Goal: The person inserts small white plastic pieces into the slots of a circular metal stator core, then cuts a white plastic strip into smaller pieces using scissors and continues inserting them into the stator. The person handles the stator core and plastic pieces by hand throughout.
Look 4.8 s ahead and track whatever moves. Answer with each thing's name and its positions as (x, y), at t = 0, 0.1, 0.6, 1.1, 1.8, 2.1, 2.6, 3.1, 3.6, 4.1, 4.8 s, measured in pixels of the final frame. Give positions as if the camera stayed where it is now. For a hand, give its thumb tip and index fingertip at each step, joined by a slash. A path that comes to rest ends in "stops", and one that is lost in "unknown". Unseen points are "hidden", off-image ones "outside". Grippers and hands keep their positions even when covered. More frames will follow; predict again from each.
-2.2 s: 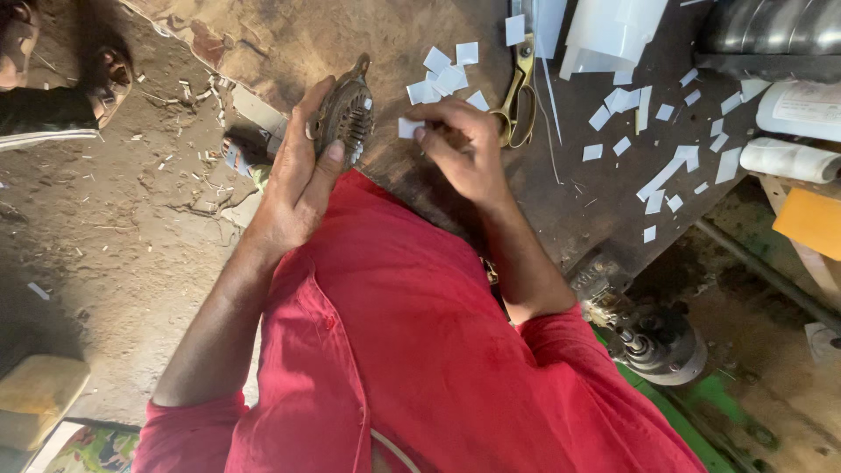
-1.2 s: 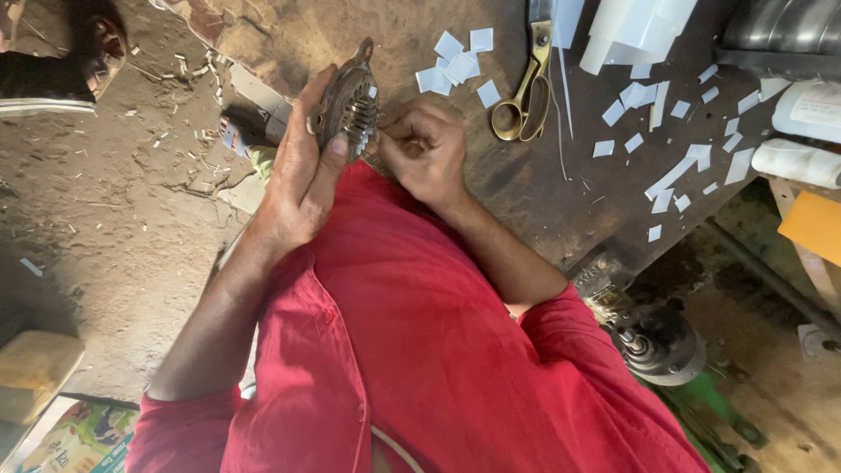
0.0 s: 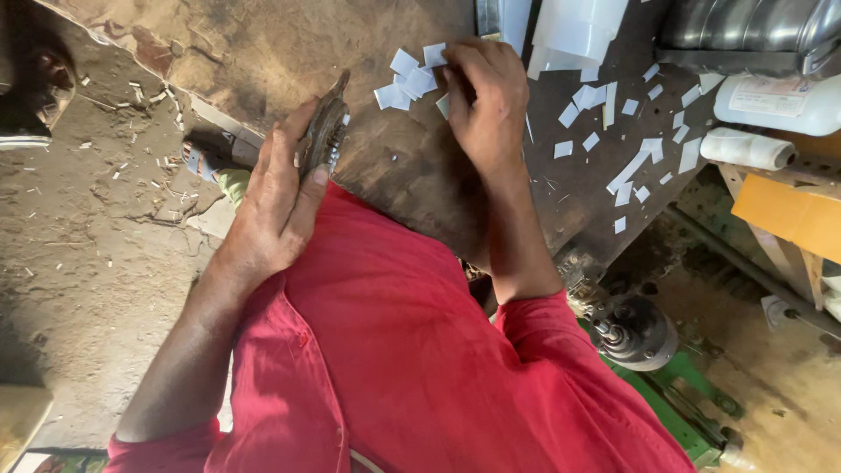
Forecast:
circular metal stator core: (325, 129) (326, 128) (313, 114) (312, 115) (309, 124) (316, 120) (331, 115) (309, 116) (317, 114) (316, 110) (315, 104)
small white plastic piece: (435, 55) (434, 55) (359, 135) (339, 146) hidden hidden hidden hidden hidden hidden hidden
small white plastic piece: hidden hidden hidden hidden (460, 118) (460, 118) (457, 115) (353, 134) (339, 140) (342, 131) hidden
left hand: (319, 174)/(279, 123) (321, 171)/(284, 117) (302, 146)/(290, 85) (302, 141)/(282, 89) (304, 152)/(252, 104) (310, 154)/(272, 100) (323, 151)/(293, 91) (301, 136)/(294, 76) (310, 137)/(303, 75) (306, 132)/(291, 77) (313, 136)/(294, 78)
right hand: (453, 71)/(450, 53) (451, 65)/(445, 45) (368, 152)/(367, 135) (358, 152)/(359, 151) (347, 150)/(347, 143) (356, 142)/(365, 121) (459, 125)/(462, 109) (366, 157)/(363, 143) (350, 150)/(358, 145) (351, 132)/(362, 133) (351, 130)/(365, 115)

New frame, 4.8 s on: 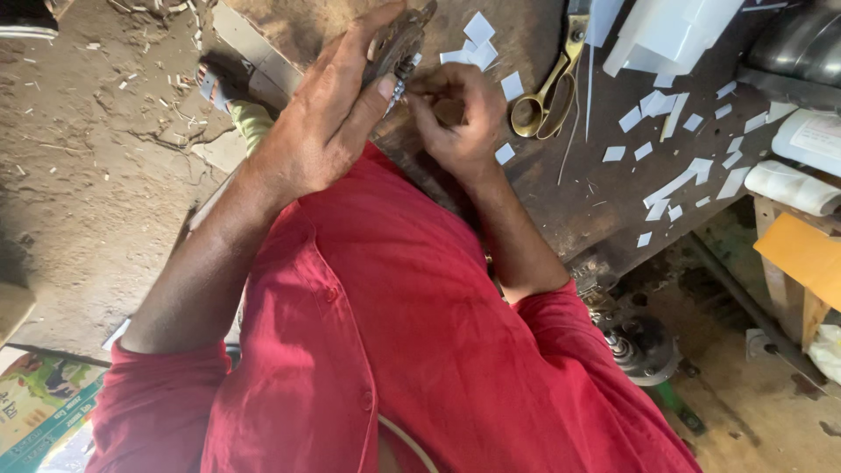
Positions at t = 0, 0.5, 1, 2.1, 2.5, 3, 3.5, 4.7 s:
circular metal stator core: (396, 53) (403, 55) (398, 60) (398, 49) (401, 52) (411, 56) (401, 47) (406, 39)
small white plastic piece: (482, 55) (482, 55) (473, 64) (409, 88) (402, 85) hidden hidden hidden
small white plastic piece: (478, 29) (478, 29) (478, 29) (478, 29) (478, 29) (472, 37) (426, 83) (411, 60)
left hand: (384, 88)/(380, 17) (393, 85)/(397, 21) (385, 81)/(395, 12) (387, 86)/(390, 65) (390, 80)/(385, 23) (414, 75)/(413, 1) (397, 43)/(397, 18) (401, 28)/outside
right hand: (411, 91)/(432, 77) (508, 68)/(517, 56) (476, 77)/(476, 61) (418, 106)/(426, 97) (417, 86)/(448, 49) (476, 46)/(490, 31) (428, 100)/(435, 81) (423, 75)/(425, 65)

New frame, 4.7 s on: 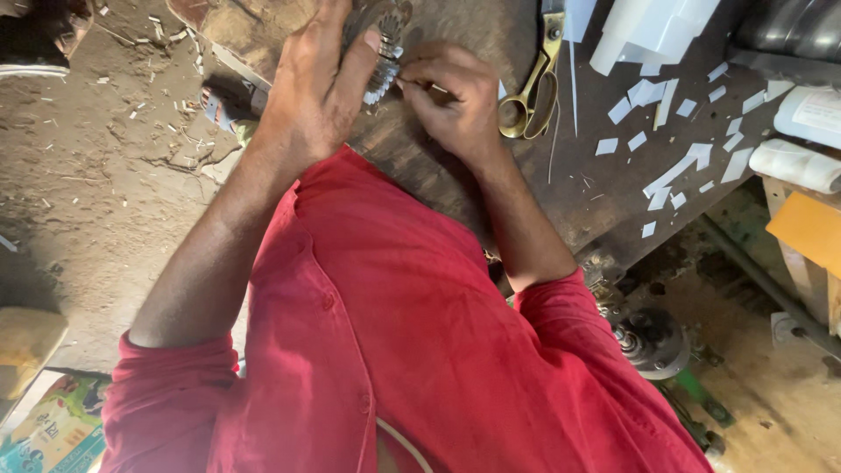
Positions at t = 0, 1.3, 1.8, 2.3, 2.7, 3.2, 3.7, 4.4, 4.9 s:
circular metal stator core: (378, 47) (376, 60) (378, 60) (368, 57) (374, 51) (381, 40) (353, 37) (365, 38) (366, 42)
small white plastic piece: (443, 81) (443, 81) (443, 81) (443, 81) (443, 81) (443, 81) (431, 119) (469, 99) (441, 89)
left hand: (372, 38)/outside (369, 75)/(361, 3) (374, 73)/(364, 11) (365, 76)/(359, 6) (371, 65)/(369, 1) (380, 63)/(389, 37) (348, 20)/outside (363, 28)/outside (360, 34)/outside
right hand: (406, 80)/(406, 70) (415, 110)/(414, 95) (404, 99)/(415, 101) (403, 102)/(403, 92) (396, 85)/(416, 67) (437, 82)/(445, 73) (394, 130)/(396, 113) (443, 88)/(450, 66) (416, 80)/(419, 74)

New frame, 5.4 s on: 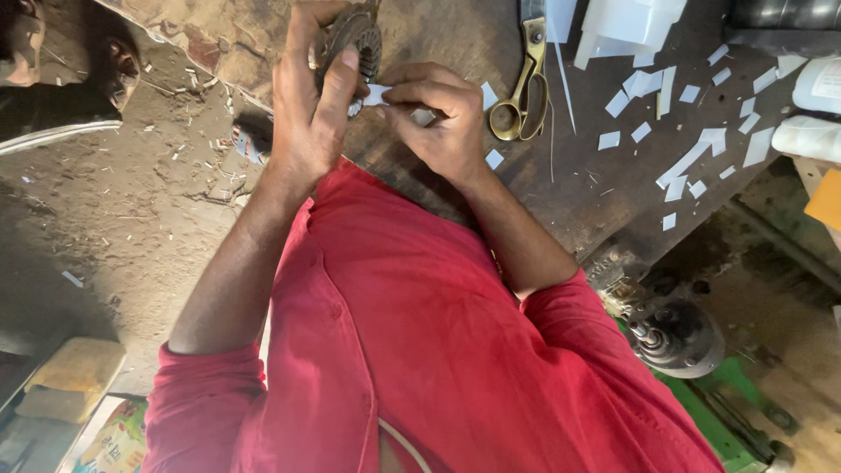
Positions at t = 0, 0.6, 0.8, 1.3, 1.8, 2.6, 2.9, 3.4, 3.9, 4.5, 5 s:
circular metal stator core: (350, 55) (352, 57) (351, 53) (355, 51) (353, 49) (369, 53) (365, 50) (345, 69) (353, 63) (355, 48) (352, 58)
small white plastic piece: (376, 95) (380, 76) (382, 77) (374, 88) (380, 85) hidden hidden hidden hidden hidden hidden
small white plastic piece: (494, 159) (494, 159) (494, 159) (494, 159) (494, 159) (494, 159) (484, 165) (378, 97) (375, 101) hidden hidden
left hand: (346, 53)/(340, 13) (347, 57)/(342, 18) (347, 59)/(340, 17) (354, 58)/(338, 11) (358, 59)/(340, 19) (376, 65)/(367, 36) (368, 64)/(361, 28) (343, 52)/(339, 25) (351, 49)/(349, 28) (352, 50)/(348, 19) (352, 51)/(346, 27)
right hand: (383, 110)/(387, 95) (389, 80)/(397, 87) (392, 86)/(404, 91) (390, 91)/(398, 95) (393, 94)/(398, 78) (508, 142)/(513, 133) (478, 163)/(481, 142) (383, 112)/(382, 94) (384, 106)/(390, 105) (374, 103)/(378, 93) (374, 92)/(399, 55)

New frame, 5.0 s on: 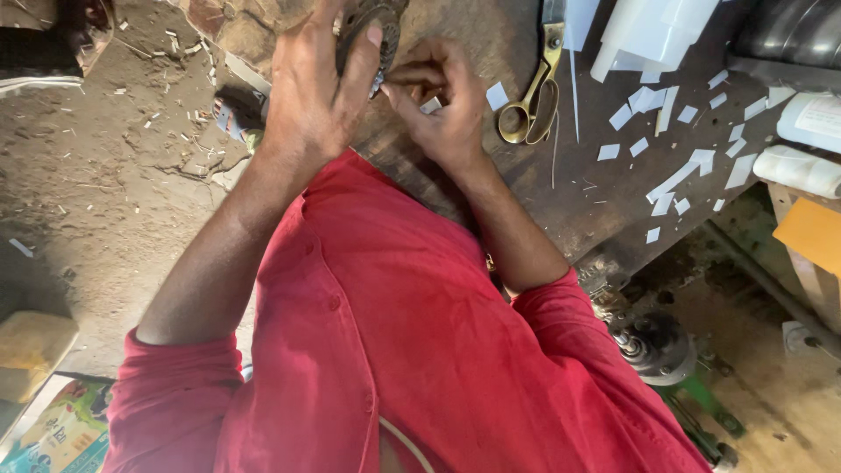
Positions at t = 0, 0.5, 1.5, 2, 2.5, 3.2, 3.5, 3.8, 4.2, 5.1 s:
circular metal stator core: (369, 42) (370, 53) (355, 52) (359, 54) (359, 51) (369, 38) (379, 57) (378, 78) (368, 42) (357, 23)
small white plastic piece: (497, 96) (491, 93) (408, 82) (380, 80) (382, 87) hidden hidden hidden hidden hidden
left hand: (370, 34)/(365, 7) (373, 76)/(364, 77) (345, 31)/(360, 11) (350, 31)/(351, 11) (349, 25)/outside (374, 30)/(375, 16) (386, 94)/(377, 5) (389, 109)/(365, 30) (373, 59)/(366, 5) (366, 37)/outside
right hand: (385, 79)/(415, 43) (485, 103)/(500, 88) (407, 93)/(414, 77) (385, 84)/(389, 80) (382, 90)/(393, 85) (393, 72)/(412, 45) (489, 10)/outside outside outside outside

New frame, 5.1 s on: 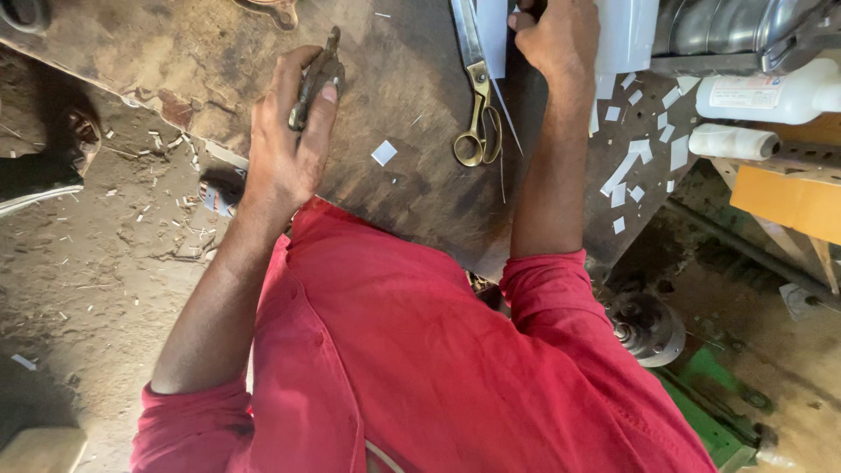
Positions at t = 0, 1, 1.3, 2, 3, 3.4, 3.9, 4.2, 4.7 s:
circular metal stator core: (317, 81) (320, 88) (319, 92) (307, 108) (306, 110) (304, 111) (305, 114) (318, 119) (356, 149)
small white plastic piece: hidden hidden (525, 41) (363, 113) (339, 134) (335, 131) hidden hidden hidden
left hand: (326, 91)/(320, 54) (325, 83)/(317, 58) (321, 89)/(314, 55) (300, 114)/(290, 68) (302, 115)/(292, 76) (298, 115)/(289, 78) (303, 119)/(289, 80) (323, 138)/(304, 89) (341, 175)/(312, 116)
right hand: (516, 18)/(529, 11) (513, 25)/(523, 13) (506, 33)/(515, 24) (377, 120)/(377, 113) (353, 135)/(361, 135) (344, 140)/(348, 134) (347, 134)/(358, 92) (345, 129)/(354, 72) (361, 133)/(366, 103)

